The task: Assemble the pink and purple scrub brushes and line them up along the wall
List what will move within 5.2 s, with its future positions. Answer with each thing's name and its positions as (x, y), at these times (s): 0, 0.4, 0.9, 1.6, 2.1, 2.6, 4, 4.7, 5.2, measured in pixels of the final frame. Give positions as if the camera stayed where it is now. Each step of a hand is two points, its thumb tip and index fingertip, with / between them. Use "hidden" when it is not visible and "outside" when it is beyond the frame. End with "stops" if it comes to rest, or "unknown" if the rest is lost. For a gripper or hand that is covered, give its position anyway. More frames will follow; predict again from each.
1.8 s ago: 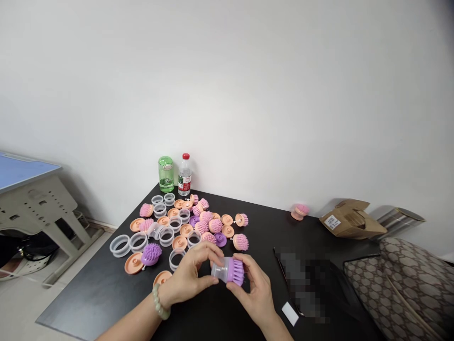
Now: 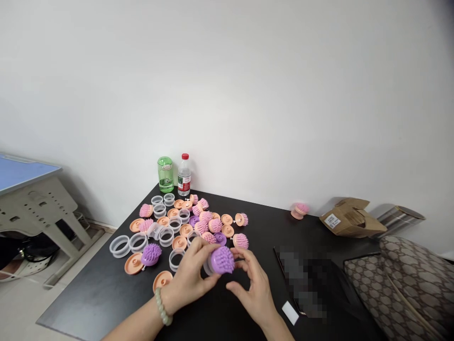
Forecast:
purple scrub brush with clear body: (221, 261) (203, 243) (208, 254) (212, 261) (214, 264) stops
orange brush cap: hidden (218, 264) (235, 260) (231, 266) stops
left hand: (215, 271)/(222, 248) (210, 253)/(200, 230) (219, 269)/(211, 243) (223, 285)/(213, 253) (223, 288)/(212, 258) (224, 286)/(211, 263) (229, 286)/(216, 256) (228, 286)/(217, 255) (226, 280)/(217, 256)
right hand: (228, 278)/(235, 250) (221, 271)/(218, 247) (237, 269)/(238, 246) (229, 280)/(231, 253) (227, 282)/(229, 255) (235, 274)/(228, 261) (237, 280)/(232, 246) (228, 278)/(228, 254) (226, 275)/(225, 255)

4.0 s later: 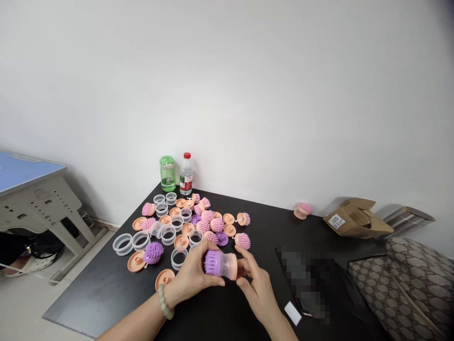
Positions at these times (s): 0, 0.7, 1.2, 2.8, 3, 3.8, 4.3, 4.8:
purple scrub brush with clear body: (216, 263) (216, 263) (216, 264) hidden hidden (289, 208) stops
orange brush cap: (233, 267) (232, 267) (232, 266) hidden hidden (286, 213) stops
purple brush cap: (222, 239) (222, 239) (222, 239) (222, 239) (222, 239) (220, 250) (224, 260) (224, 260)
right hand: (238, 279)/(234, 245) (229, 277)/(230, 253) (228, 274)/(227, 254) unknown

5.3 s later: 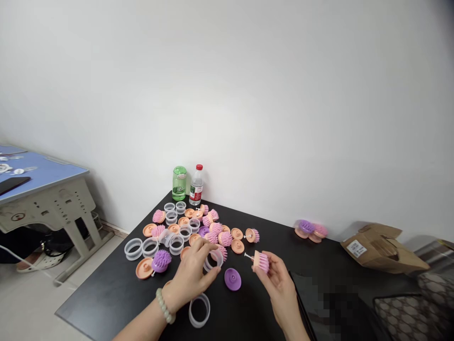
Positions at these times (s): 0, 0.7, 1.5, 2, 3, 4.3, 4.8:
pink brush head: (260, 262) (238, 284) (236, 296) (243, 285) (246, 282) (244, 284) (228, 269)
clear plastic brush body: (214, 260) (221, 280) (220, 282) (226, 278) (230, 276) (228, 281) (216, 270)
left hand: (215, 265)/(219, 251) (237, 319)/(231, 270) (237, 301)/(228, 283) (235, 296)/(233, 270) (233, 291)/(231, 267) (236, 293)/(228, 274) (221, 280)/(230, 257)
right hand: (258, 265)/(262, 254) (236, 292)/(240, 270) (240, 298)/(230, 290) (238, 296)/(241, 274) (239, 288)/(240, 273) (238, 286)/(242, 270) (246, 279)/(246, 262)

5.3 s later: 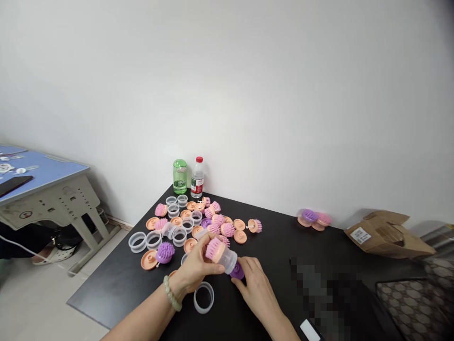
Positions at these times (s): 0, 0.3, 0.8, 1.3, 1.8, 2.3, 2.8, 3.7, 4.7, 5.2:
purple brush cap: (238, 271) (242, 263) (241, 266) (240, 266) (241, 267) (240, 266) (241, 270) (245, 272) (266, 237) (276, 229)
pink brush head: (215, 250) (216, 253) (220, 257) (220, 258) (221, 262) (220, 261) (223, 269) (225, 272) (272, 229) (286, 219)
clear plastic brush body: (228, 260) (229, 259) (231, 263) (231, 264) (233, 268) (232, 265) (234, 272) (235, 274) (266, 235) (275, 229)
left hand: (229, 272)/(220, 241) (232, 273)/(221, 245) (235, 275)/(227, 248) (235, 278)/(227, 253) (238, 287)/(227, 259) (238, 282)/(229, 255) (240, 285)/(235, 267) (235, 281)/(237, 267) (229, 268)/(227, 243) unknown
right hand: (238, 276)/(232, 259) (245, 270)/(241, 250) (237, 276)/(239, 255) (235, 278)/(238, 254) (238, 278)/(239, 257) (235, 281)/(238, 253) (243, 267)/(230, 266) (239, 270)/(232, 269) (265, 238)/(267, 228) unknown

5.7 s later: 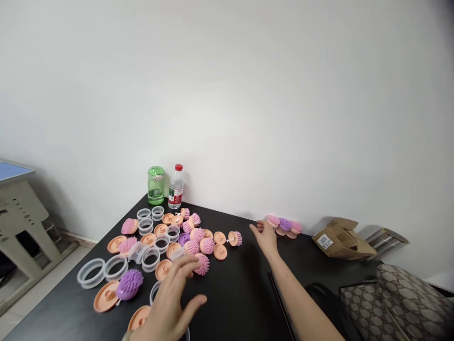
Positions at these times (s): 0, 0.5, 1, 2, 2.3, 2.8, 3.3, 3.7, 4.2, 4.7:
purple brush cap: (264, 237) (271, 231) stops
clear plastic brush body: (265, 235) (272, 228) stops
pink brush head: (235, 239) (237, 247) (237, 254) (223, 300) (223, 298) (225, 301) (226, 309) (226, 313) (228, 308) (226, 309)
clear plastic brush body: outside outside (207, 315) (205, 295) (205, 295) (208, 301) stops
left hand: (201, 291)/(201, 266) outside/(194, 332) (210, 339)/(209, 294) (213, 315)/(207, 279) (214, 313)/(206, 282) (212, 315)/(208, 294) (220, 329)/(207, 289) (215, 317)/(209, 291) (200, 291)/(213, 289) (206, 301)/(212, 283)
right hand: (251, 223)/(254, 217) (239, 248)/(239, 242) (236, 254)/(238, 247) (228, 296)/(225, 277) (222, 305)/(224, 275) (219, 299)/(221, 276) (216, 312)/(219, 292) (217, 316)/(220, 294) (217, 312)/(222, 289) (216, 312)/(220, 288)

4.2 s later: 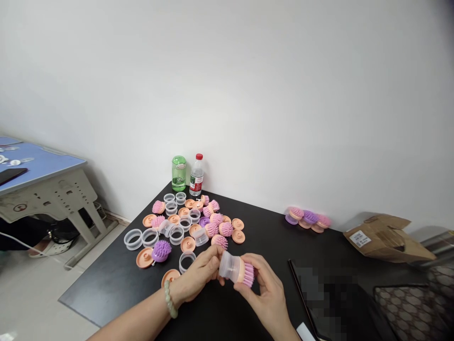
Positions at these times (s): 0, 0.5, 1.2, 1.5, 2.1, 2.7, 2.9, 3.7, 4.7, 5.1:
pink brush head: (245, 273) (243, 273) (242, 264) (227, 266) (208, 247) (210, 249) (214, 256) (213, 262) (213, 261) (215, 265)
clear plastic brush body: (229, 266) (228, 268) (228, 265) (225, 260) (221, 252) (224, 254) (228, 262) (227, 266) (226, 267) (228, 270)
orange brush cap: (238, 236) (238, 236) (238, 236) (238, 236) (237, 236) (237, 259) (236, 265) (236, 269) (235, 271) (238, 273)
left hand: (221, 259)/(232, 262) (226, 267)/(230, 257) (234, 280)/(229, 259) (232, 289)/(231, 253) (224, 262)/(216, 234) (226, 262)/(219, 241) (229, 271)/(222, 246) (231, 281)/(218, 257) (231, 282)/(219, 257) (233, 291)/(223, 261)
right hand: (235, 280)/(240, 263) (234, 280)/(238, 262) (236, 273)/(241, 251) (229, 276)/(237, 250) (236, 242)/(239, 231) (239, 266)/(236, 250) (233, 272)/(232, 255) (235, 282)/(237, 253) (234, 281)/(232, 258) (235, 278)/(234, 265)

